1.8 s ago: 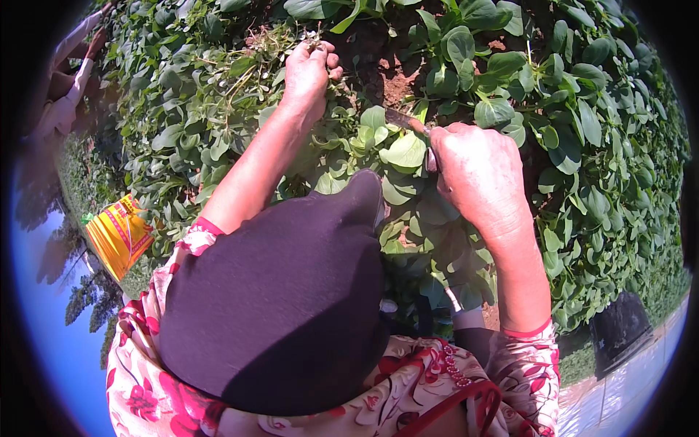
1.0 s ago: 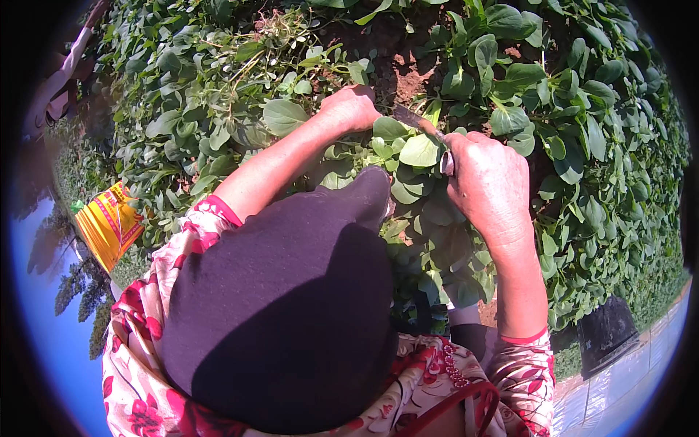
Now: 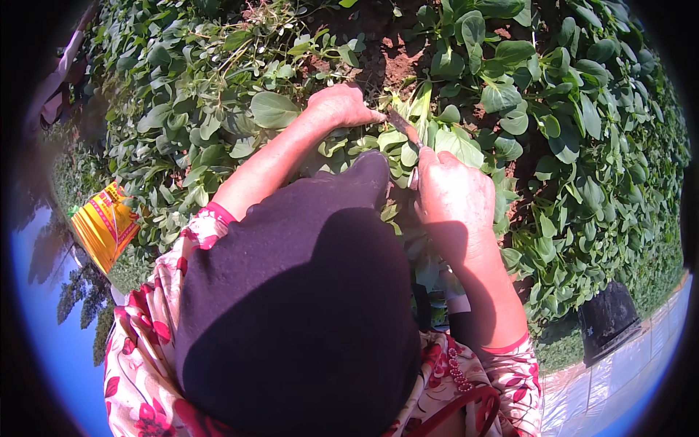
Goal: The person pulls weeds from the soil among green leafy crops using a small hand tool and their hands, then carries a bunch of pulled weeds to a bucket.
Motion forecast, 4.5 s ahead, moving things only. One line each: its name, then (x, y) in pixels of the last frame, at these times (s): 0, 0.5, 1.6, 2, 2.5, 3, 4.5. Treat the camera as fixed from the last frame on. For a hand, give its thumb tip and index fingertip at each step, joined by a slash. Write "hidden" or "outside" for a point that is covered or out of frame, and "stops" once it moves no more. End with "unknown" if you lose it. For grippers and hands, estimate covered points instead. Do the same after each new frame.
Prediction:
small metal weeding tool: (408, 131) (406, 127) (390, 131) (394, 133) (387, 129) (393, 86) (381, 121)
left hand: (385, 121)/(351, 110) (357, 111)/(351, 106) (351, 110)/(340, 104) (346, 110)/(338, 104) (349, 105)/(343, 96) (345, 59)/(340, 58) (324, 107)/(322, 103)
right hand: (428, 184)/(429, 168) (431, 144)/(421, 136) (404, 146)/(398, 137) (413, 180)/(408, 156) (396, 166)/(396, 144) (401, 127)/(404, 117) (403, 143)/(397, 130)

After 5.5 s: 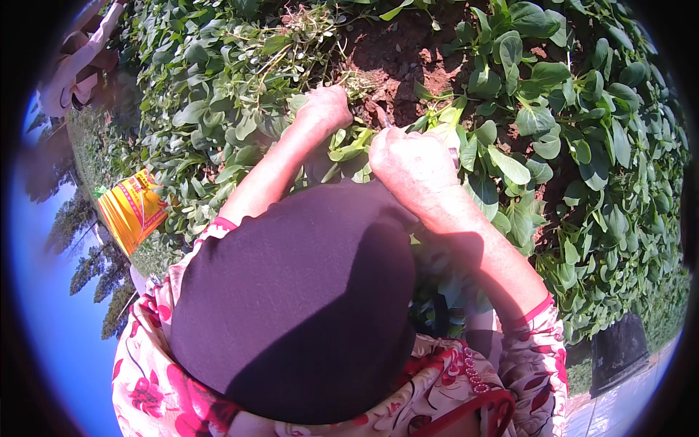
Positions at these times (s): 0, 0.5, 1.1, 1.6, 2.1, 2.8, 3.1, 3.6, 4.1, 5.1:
small metal weeding tool: (383, 118) (397, 124) (399, 114) (384, 115) (360, 141) (356, 136) (347, 155) (360, 128) (378, 143) (390, 132)
loose bunch of small-leaved weeds: (306, 38) (306, 38) (311, 50) (287, 53) (288, 72) (261, 96) (270, 94) (241, 97) (263, 59) (170, 52)
left hand: (343, 117)/(335, 106) (334, 124)/(329, 113) (341, 119)/(329, 116) (280, 80)/(273, 73) (324, 102)/(314, 89) (314, 123)/(314, 118) (298, 134)/(298, 131) (246, 116)/(246, 101) (315, 51)/(304, 21) (188, 37)/(183, 9)
right hand: (396, 151)/(398, 150) (413, 134)/(411, 124) (423, 137)/(415, 122) (412, 144)/(410, 139) (395, 163)/(395, 159) (401, 147)/(378, 134) (394, 166)/(372, 154) (390, 147)/(377, 129) (411, 176)/(400, 148) (424, 166)/(425, 143)

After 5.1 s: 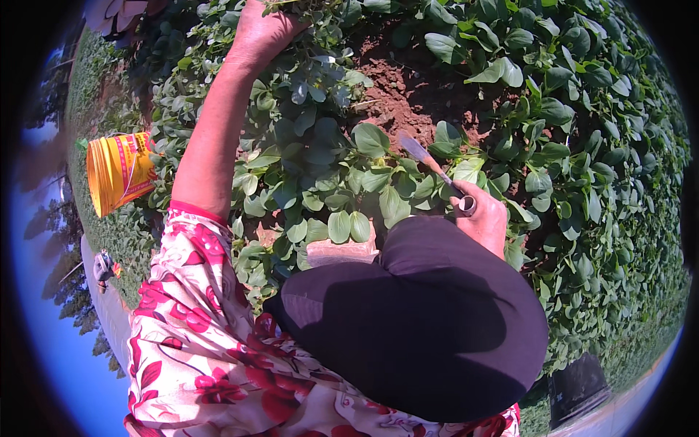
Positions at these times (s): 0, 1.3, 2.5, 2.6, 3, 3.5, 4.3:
small metal weeding tool: (435, 167) (419, 118) (404, 109) (400, 103) (410, 115) (421, 110) (391, 140)
bunch of weeds with tangled roots: hidden (366, 105) (358, 94) (362, 89) (363, 100) (360, 100) (354, 121)
left hand: (316, 11)/outside (340, 104)/(352, 74) (334, 110)/(333, 89) (337, 105)/(338, 92) (338, 110)/(340, 100) (336, 118)/(341, 93) (323, 124)/(335, 104)
right hand: (455, 201)/(460, 183) (436, 150)/(433, 131) (429, 134)/(420, 117) (415, 114)/(405, 104) (435, 139)/(425, 123) (435, 138)/(430, 117) (400, 158)/(402, 147)

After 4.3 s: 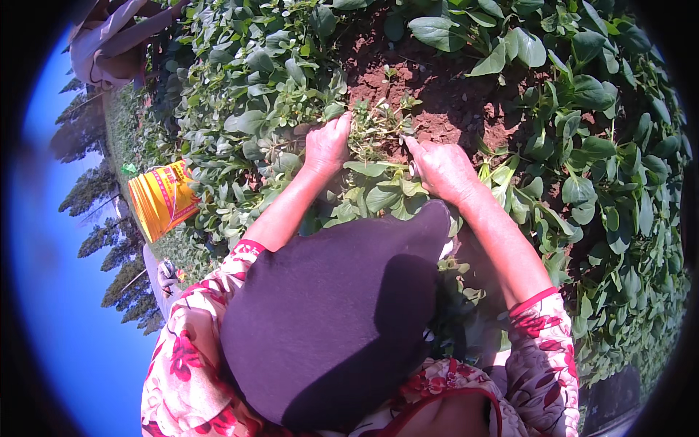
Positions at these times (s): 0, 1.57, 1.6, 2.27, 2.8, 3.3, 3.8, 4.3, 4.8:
small metal weeding tool: (408, 147) (399, 115) (395, 112) (383, 80) (367, 79) (402, 99) (393, 127) (371, 129) (381, 134)
bunch of weeds with tangled roots: (371, 127) (365, 108) (364, 105) (353, 81) (345, 79) (372, 146) (355, 171) (344, 147) (346, 133)
left hand: (340, 136)/(348, 113) (347, 123)/(340, 103) (348, 121)/(340, 103) (340, 101)/(331, 89) (336, 98)/(325, 90) (346, 160)/(347, 141) (333, 195)/(331, 180) (331, 156)/(331, 141) (331, 148)/(328, 139)
right hand: (421, 166)/(421, 153) (410, 130)/(398, 109) (406, 127)/(395, 107) (403, 100)/(395, 90) (380, 87)/(375, 82) (434, 128)/(420, 108) (420, 146)/(407, 129) (393, 156)/(390, 148) (397, 151)/(392, 141)

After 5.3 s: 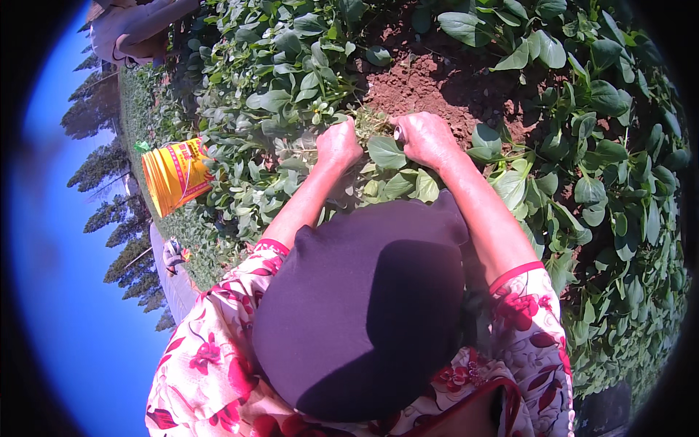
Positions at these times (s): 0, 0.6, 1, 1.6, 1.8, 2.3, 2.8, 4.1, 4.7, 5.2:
small metal weeding tool: (396, 130) (472, 130) (469, 129) (398, 117) (393, 126) (548, 116) outside outside outside outside
bunch of weeds with tangled roots: (365, 126) (248, 156) (338, 139) (366, 135) (367, 134) (364, 83) hidden hidden hidden hidden
left hand: (352, 145)/(349, 133) (257, 163)/(239, 152) (328, 160)/(319, 145) (354, 144)/(346, 137) (357, 144)/(351, 139) (362, 123)/(376, 84) unknown
right hand: (412, 144)/(397, 131) (511, 160)/(499, 137) (509, 157)/(502, 134) (416, 123)/(402, 115) (392, 131)/(385, 127) (575, 160)/(578, 130) outside outside outside outside

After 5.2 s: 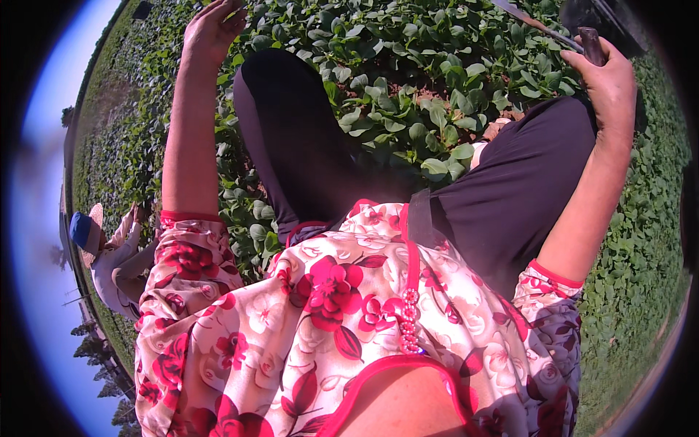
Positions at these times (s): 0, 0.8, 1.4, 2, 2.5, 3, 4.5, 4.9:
small metal weeding tool: (546, 31) (565, 55) (555, 74) (457, 11) (459, 40) (432, 25) (425, 32) (392, 22)
left hand: (222, 5)/outside outside outside (422, 36)/(421, 26) (442, 19)/(445, 17) (399, 41)/(393, 28) (381, 9)/outside (389, 9)/(390, 3)
right hand: (568, 52)/(578, 40) (588, 81)/(600, 75) (598, 106)/(611, 98) (486, 20)/(480, 11) (470, 47)/(466, 39) (449, 34)/(453, 30) (424, 39)/(426, 33) (402, 27)/(399, 25)

